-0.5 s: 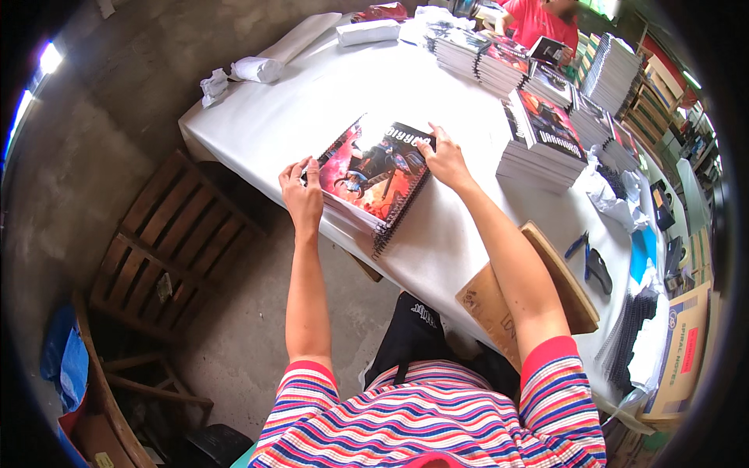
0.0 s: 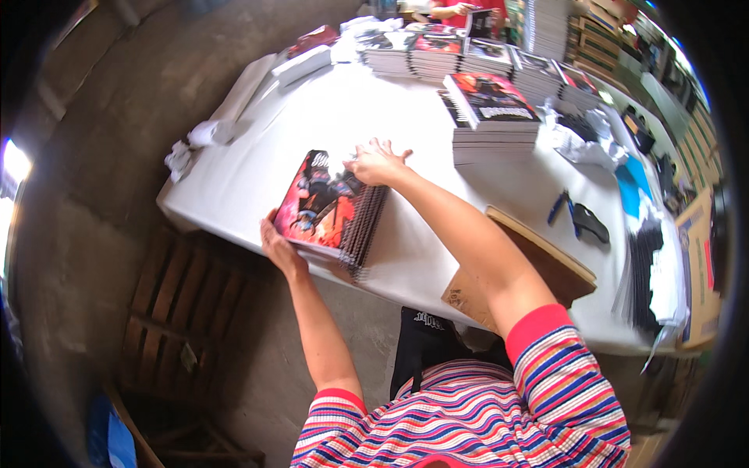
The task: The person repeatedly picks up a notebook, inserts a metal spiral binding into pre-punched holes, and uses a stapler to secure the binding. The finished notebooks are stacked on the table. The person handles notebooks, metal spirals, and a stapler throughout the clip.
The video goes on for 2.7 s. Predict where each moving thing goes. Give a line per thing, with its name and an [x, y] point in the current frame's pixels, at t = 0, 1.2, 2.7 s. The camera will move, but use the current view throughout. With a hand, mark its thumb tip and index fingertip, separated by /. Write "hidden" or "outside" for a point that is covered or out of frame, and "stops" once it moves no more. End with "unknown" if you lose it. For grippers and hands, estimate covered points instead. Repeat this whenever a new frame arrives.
stack of spiral-bound Warriors notebooks: [329, 208] [372, 198] [372, 198]
unbound Warriors notebook: [494, 98] [526, 161] [530, 211]
left hand: [261, 221]/[275, 210] [485, 233]/[468, 209] [486, 210]/[469, 181]
right hand: [347, 162]/[360, 145] [565, 245]/[585, 221] [627, 248]/[631, 239]

